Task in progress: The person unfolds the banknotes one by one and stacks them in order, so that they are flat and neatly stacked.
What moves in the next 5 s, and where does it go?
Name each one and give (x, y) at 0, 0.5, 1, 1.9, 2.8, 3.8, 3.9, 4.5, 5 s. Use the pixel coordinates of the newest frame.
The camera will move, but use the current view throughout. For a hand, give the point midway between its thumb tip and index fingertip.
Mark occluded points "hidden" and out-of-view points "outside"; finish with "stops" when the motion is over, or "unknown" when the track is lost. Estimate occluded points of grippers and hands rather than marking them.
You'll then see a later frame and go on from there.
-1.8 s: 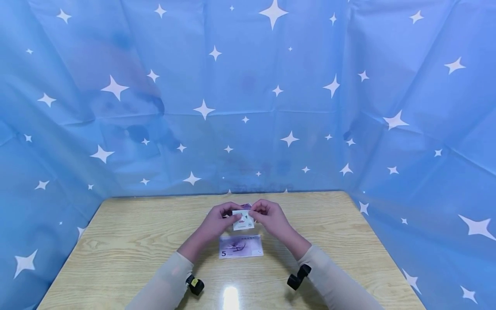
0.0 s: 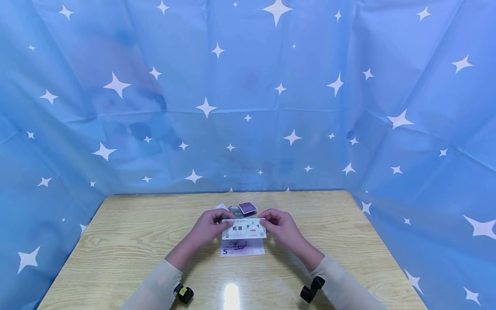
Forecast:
white and green banknote: (244, 228) (244, 232) (243, 240) (243, 244) stops
left hand: (240, 222) (239, 226) (238, 233) (238, 237) (236, 239) (236, 238) (236, 238) (223, 220) (218, 213)
right hand: (266, 221) (265, 225) (263, 232) (262, 236) (261, 238) (261, 238) (261, 237) (248, 224) (227, 209)

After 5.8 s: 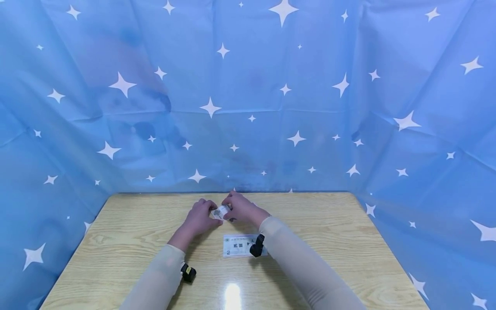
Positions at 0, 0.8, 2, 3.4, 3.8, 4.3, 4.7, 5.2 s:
white and beige banknote: (220, 213) (221, 211) (222, 205) (235, 209) (237, 210) (236, 212) (241, 216) (244, 219)
left hand: (225, 216) (226, 213) (223, 210) (237, 213) (237, 212) (238, 208) (243, 212) (246, 211)
right hand: (228, 213) (229, 212) (233, 200) (247, 203) (250, 207) (249, 220) (255, 208) (256, 211)

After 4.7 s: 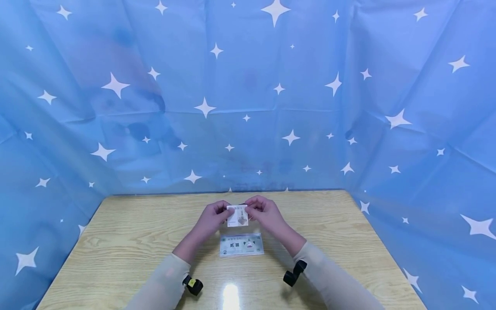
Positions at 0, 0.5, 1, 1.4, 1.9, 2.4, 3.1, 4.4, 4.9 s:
white and beige banknote: (237, 215) (239, 219) (240, 221) (239, 220) (237, 221) (244, 222) (245, 225) (242, 239) (242, 241)
left hand: (239, 211) (242, 211) (242, 213) (241, 212) (241, 212) (238, 212) (239, 218) (237, 231) (238, 234)
right hand: (251, 208) (252, 211) (252, 213) (250, 212) (254, 216) (257, 215) (259, 217) (255, 230) (254, 233)

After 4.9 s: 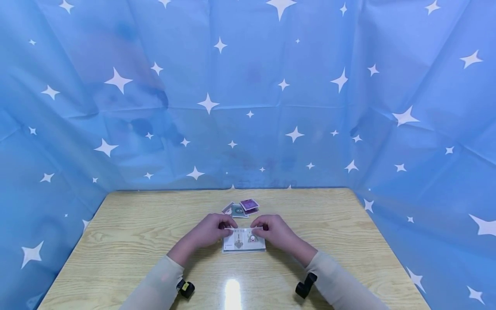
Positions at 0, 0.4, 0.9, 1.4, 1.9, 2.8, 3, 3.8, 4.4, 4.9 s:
left hand: (240, 231) (240, 233) (240, 234) (239, 235) (239, 234) (240, 220) (242, 214) (251, 204) stops
right hand: (257, 231) (257, 232) (257, 234) (257, 234) (256, 234) (265, 213) (265, 208) (256, 203) (256, 205) (260, 203)

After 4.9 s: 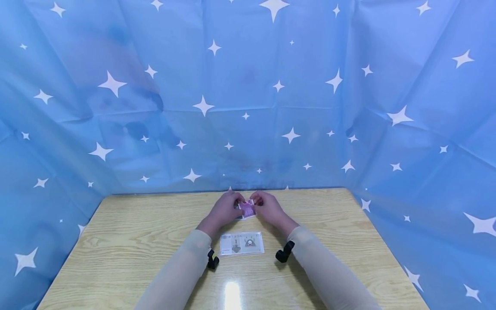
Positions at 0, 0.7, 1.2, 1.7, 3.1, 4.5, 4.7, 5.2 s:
magenta banknote: (246, 209) (248, 211) (244, 209) (248, 216) (245, 223) stops
left hand: (250, 208) (250, 206) (246, 206) (248, 214) (251, 216) (244, 218) stops
right hand: (258, 204) (257, 203) (258, 209) (259, 211) (256, 217) (263, 213) (265, 213) (264, 218)

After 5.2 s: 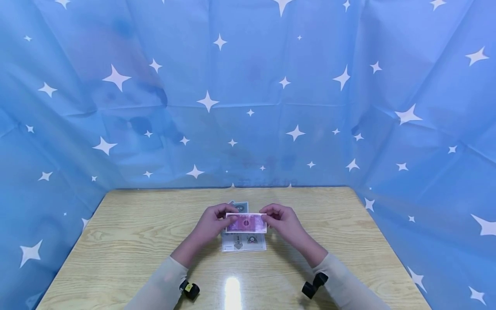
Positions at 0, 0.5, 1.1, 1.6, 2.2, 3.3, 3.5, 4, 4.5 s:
magenta banknote: (246, 223) (247, 225) (246, 234) (244, 239) stops
left hand: (243, 216) (242, 219) (240, 228) (239, 233) (239, 234) (238, 235) (238, 233) (237, 216) (241, 207)
right hand: (268, 216) (267, 218) (265, 228) (263, 232) (261, 233) (262, 234) (261, 233) (259, 217) (250, 205)

